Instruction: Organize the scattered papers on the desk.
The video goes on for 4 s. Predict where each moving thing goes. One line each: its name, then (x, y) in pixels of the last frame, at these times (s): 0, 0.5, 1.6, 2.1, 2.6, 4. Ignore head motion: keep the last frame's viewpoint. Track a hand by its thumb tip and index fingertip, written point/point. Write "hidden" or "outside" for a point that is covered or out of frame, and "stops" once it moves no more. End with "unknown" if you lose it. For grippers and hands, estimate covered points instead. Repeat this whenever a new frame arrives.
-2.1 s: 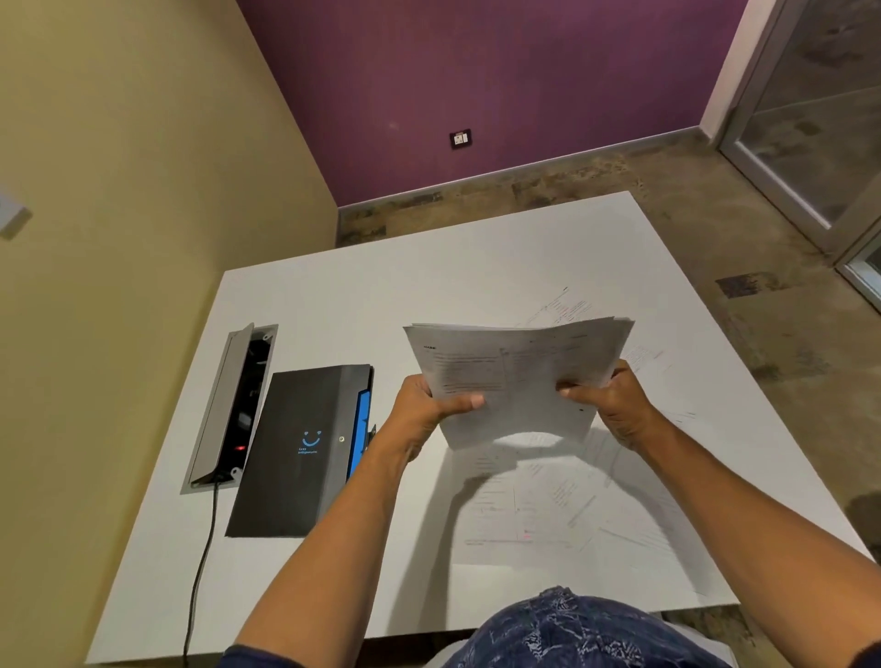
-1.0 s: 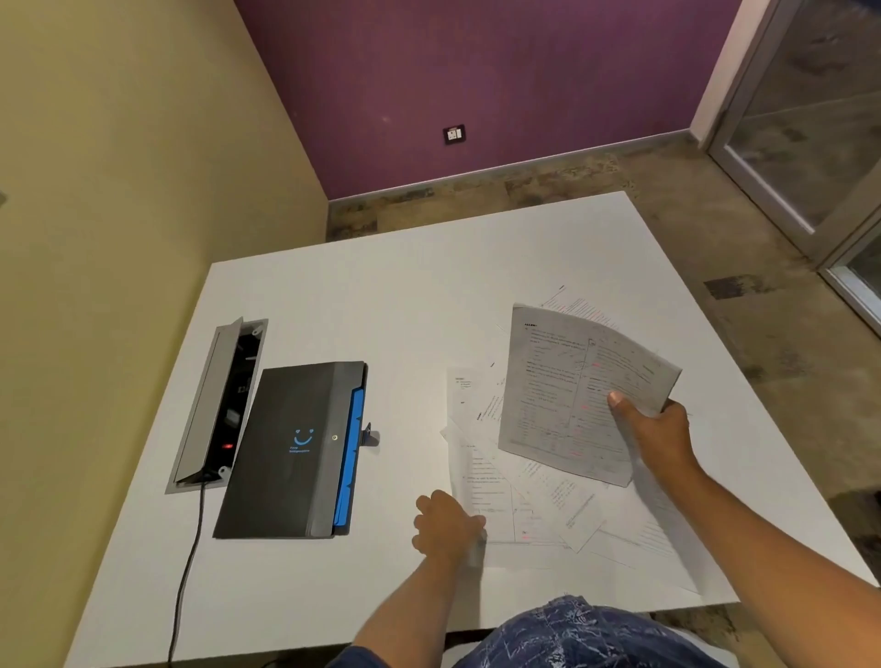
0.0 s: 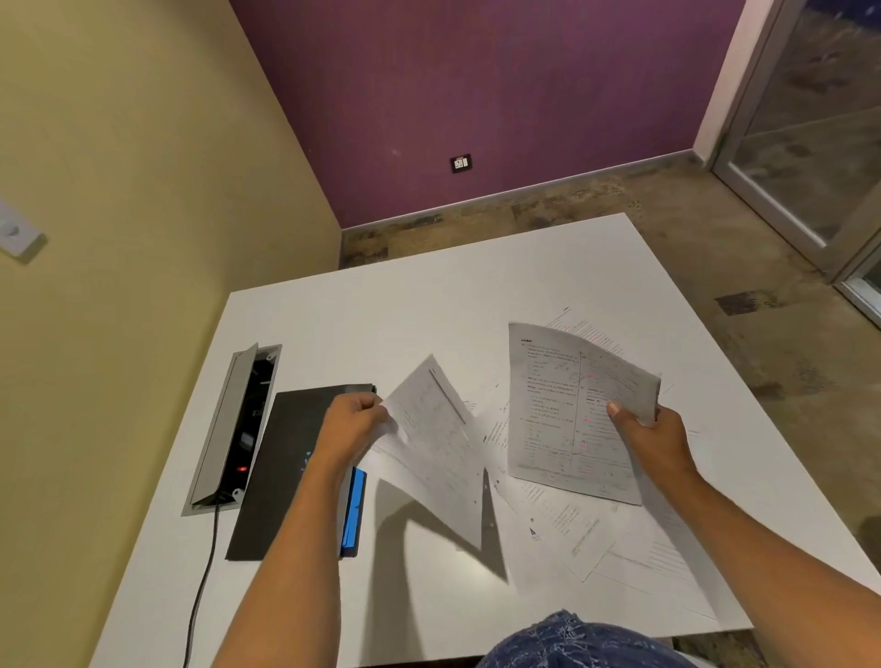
stack of printed papers: (578, 410) (580, 416) (583, 450) (562, 451) (576, 482) (540, 435)
printed sheet with chemical diagrams: (434, 448) (439, 373) (482, 417) (487, 449) (529, 490) (540, 435)
left hand: (386, 424)/(382, 433) (384, 406)/(383, 401) (420, 411)/(424, 414) (452, 409)/(474, 402) (523, 420)/(532, 409) (478, 467)/(458, 460)
right hand: (612, 406)/(613, 403) (591, 404)/(594, 390) (573, 403)/(571, 385) (554, 415)/(550, 395) (546, 437)/(529, 427) (569, 435)/(579, 425)

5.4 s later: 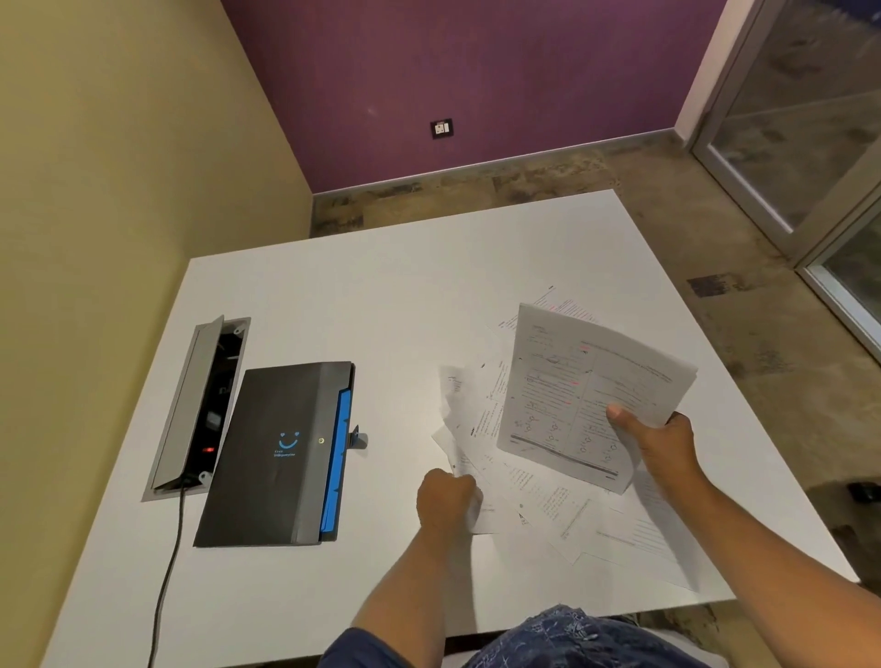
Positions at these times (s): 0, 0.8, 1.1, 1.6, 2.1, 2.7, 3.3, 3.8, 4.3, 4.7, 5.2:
stack of printed papers: (589, 397) (582, 407) (584, 422) (504, 435) (489, 409) (493, 440) (492, 443) (486, 446) (486, 455) (461, 457) (514, 449)
printed sheet with black dots: (478, 461) (344, 374) (477, 390) (489, 413) (490, 410) (495, 440) (494, 443) (487, 446) (487, 455) hidden hidden
printed sheet with tables: (636, 523) (636, 523) (636, 523) (636, 523) (636, 523) (636, 523) (665, 476) (680, 467) (686, 369) (594, 441) (536, 440)
left hand: (470, 487)/(462, 493) (328, 440)/(329, 442) (421, 422)/(427, 419) (459, 437)/(449, 417) (464, 447)/(449, 406) (470, 432)/(463, 426) (464, 428)/(458, 423) (459, 427)/(453, 421) (463, 434)/(455, 424) (473, 424)/(461, 409) (468, 415)/(461, 445)
right hand: (612, 411)/(621, 401) (612, 396)/(615, 384) (566, 394)/(570, 374) (537, 395)/(530, 382) (520, 423)/(531, 396) (612, 451)/(645, 440) (642, 490)/(679, 483) (654, 436)/(657, 427) (654, 385)/(630, 355) (593, 388)/(581, 376) (542, 420)/(545, 380)

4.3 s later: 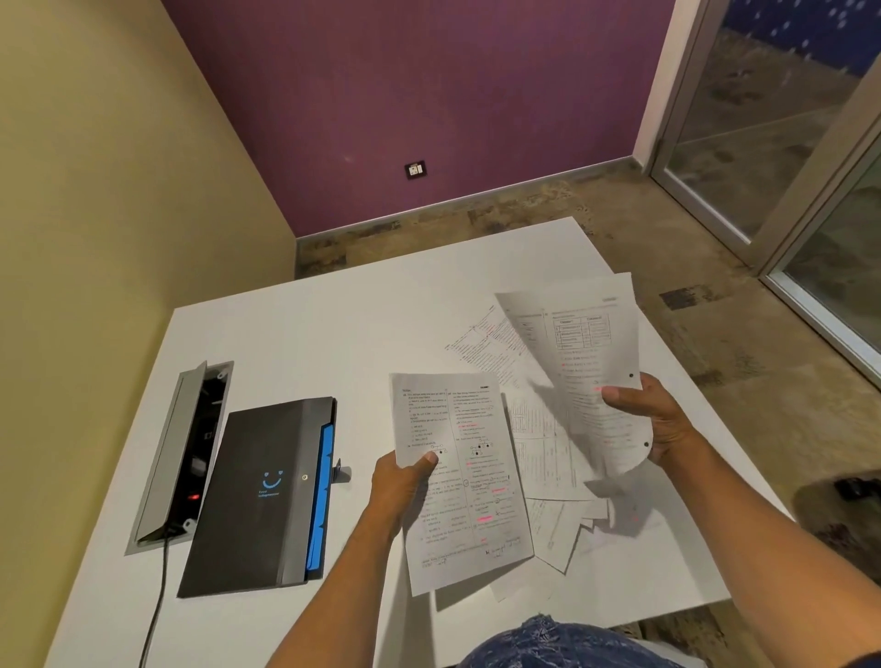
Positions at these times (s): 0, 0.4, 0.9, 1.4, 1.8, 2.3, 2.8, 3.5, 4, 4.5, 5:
stack of printed papers: (461, 477) (437, 480) (484, 468) (465, 460) (464, 449) (431, 480) (427, 500) (431, 502) (431, 493) (441, 484) (420, 499)
printed sheet with tables: (581, 375) (523, 457) (478, 457) (462, 453) (462, 412) (434, 448) (433, 470) (440, 469) (435, 469) hidden hidden
printed two-column text sheet: (551, 455) (551, 455) (551, 455) (551, 455) (551, 455) (551, 455) (526, 417) (537, 420) (532, 406) (488, 361) (421, 421)
left hand: (437, 458)/(430, 449) (445, 447)/(434, 434) (438, 438)/(433, 468) (433, 475)/(422, 450) (445, 457)/(434, 442) (399, 477)/(389, 464) (397, 493)/(387, 477) (399, 496)/(391, 478) (399, 487)/(393, 470) (408, 470)/(398, 453) (391, 448)/(397, 444)
right hand: (604, 395)/(581, 369) (548, 403)/(542, 393) (508, 437)/(510, 399) (504, 454)/(505, 418) (498, 426)/(498, 404) (527, 494)/(544, 437) (542, 458)/(581, 425) (560, 456)/(593, 435) (578, 413)/(581, 420) (558, 395)/(561, 398) (530, 509)/(515, 492)

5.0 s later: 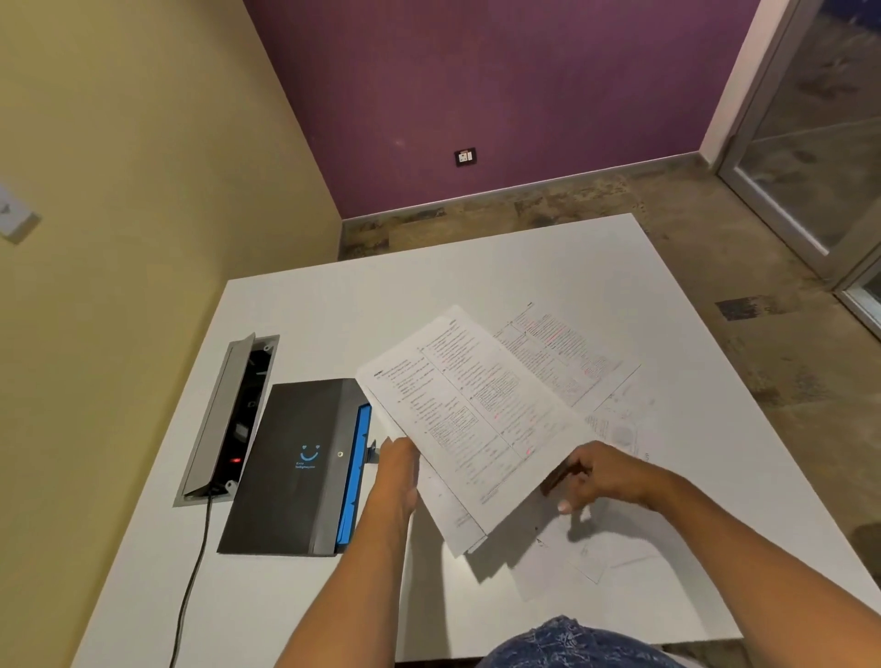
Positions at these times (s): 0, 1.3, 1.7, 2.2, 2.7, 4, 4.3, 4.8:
stack of printed papers: (454, 489) (509, 455) (506, 469) (527, 460) (524, 452) (460, 482) (456, 481) (481, 478)
printed two-column text sheet: (472, 413) (532, 458) (539, 468) (557, 457) (557, 447) (475, 477) (471, 480) hidden
printed sheet with pen notes: (571, 530) (571, 530) hidden hidden hidden (572, 466) (598, 396) (503, 438)
left hand: (429, 435)/(435, 432) (483, 474)/(470, 438) (482, 462)/(476, 447) (470, 436)/(487, 435) (500, 458)/(501, 440) (428, 477)/(422, 463) (425, 475)/(418, 459) (442, 437)/(449, 438)
right hand: (568, 514)/(553, 494) (543, 473)/(551, 435) (536, 465)/(541, 435) (553, 436)/(552, 410) (550, 439)/(550, 409) (632, 473)/(628, 476) (671, 445)/(666, 448) (559, 459)/(574, 468)

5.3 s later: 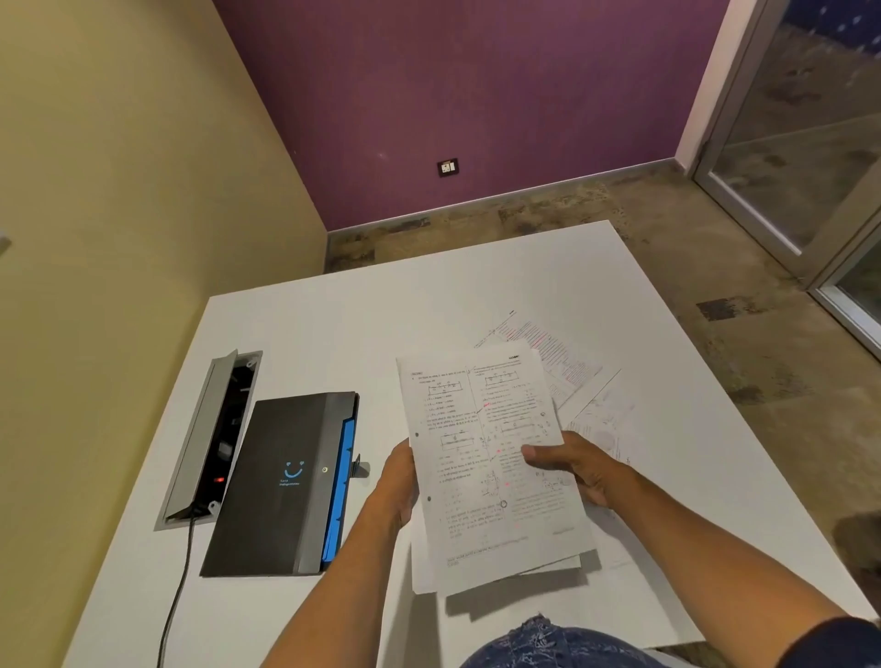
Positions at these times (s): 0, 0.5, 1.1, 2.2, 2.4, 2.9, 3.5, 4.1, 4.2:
stack of printed papers: (489, 471) (487, 436) (480, 476) (468, 480) (470, 480) (448, 482) (500, 476) (477, 472) (475, 463)
printed sheet with pen notes: (496, 466) (487, 436) (480, 476) (468, 479) (470, 480) hidden hidden hidden hidden
printed sheet with pink highlights: (548, 355) (548, 355) (548, 355) (548, 355) (522, 342) (473, 433) (500, 471) (491, 480) (489, 469)
left hand: (437, 440)/(443, 457) (462, 454)/(450, 423) (446, 470)/(443, 457) (430, 475)/(425, 461) (431, 473)/(425, 459) (427, 461)/(436, 464) (421, 424)/(456, 440) (463, 491)/(452, 465) (459, 478)/(447, 451)
right hand: (522, 459)/(511, 439) (518, 448)/(526, 414) (509, 461)/(501, 442) (562, 455)/(561, 424) (558, 432)/(551, 404) (471, 538)/(458, 523) (521, 447)/(517, 418) (517, 483)/(511, 461) (516, 469)/(514, 450)

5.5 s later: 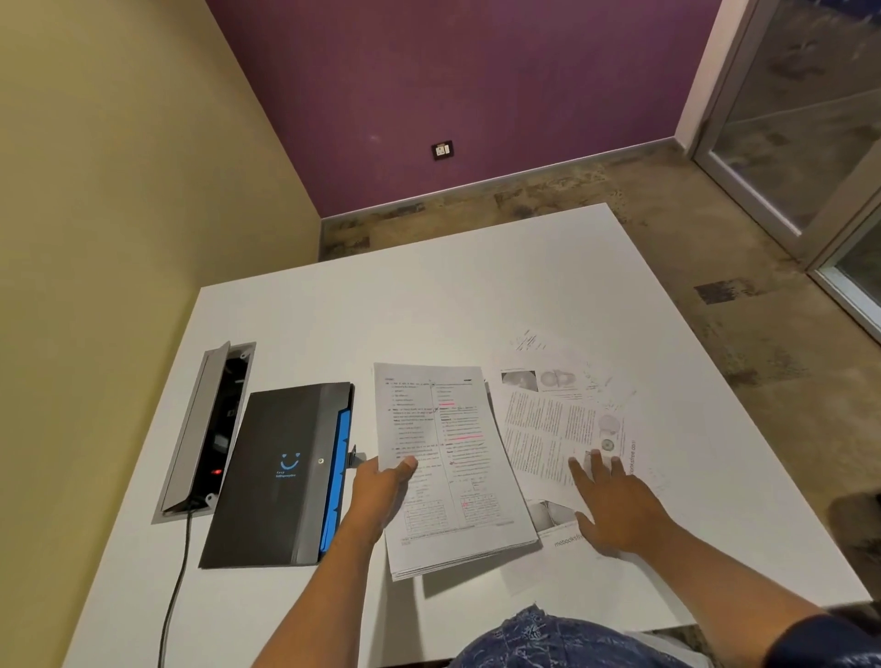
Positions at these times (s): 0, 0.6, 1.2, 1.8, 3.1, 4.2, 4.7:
stack of printed papers: (447, 466) (455, 467) (440, 467) (439, 467) (467, 419) (461, 427) (474, 457)
printed sheet with eye pictures: (564, 441) (564, 439) (517, 385) (436, 440) (464, 427) (462, 436) (472, 467)
left hand: (414, 465)/(410, 449) (419, 466)/(414, 450) (408, 465)/(401, 449) (421, 454)/(422, 458) (452, 465)/(442, 426) (446, 448)/(437, 431) (453, 452)/(448, 434)
right hand: (585, 523)/(588, 474) (635, 524)/(605, 476) (564, 436)/(556, 397) (419, 514)/(427, 455) (496, 458)/(498, 414) (511, 417)/(516, 365) (511, 412)/(521, 385)

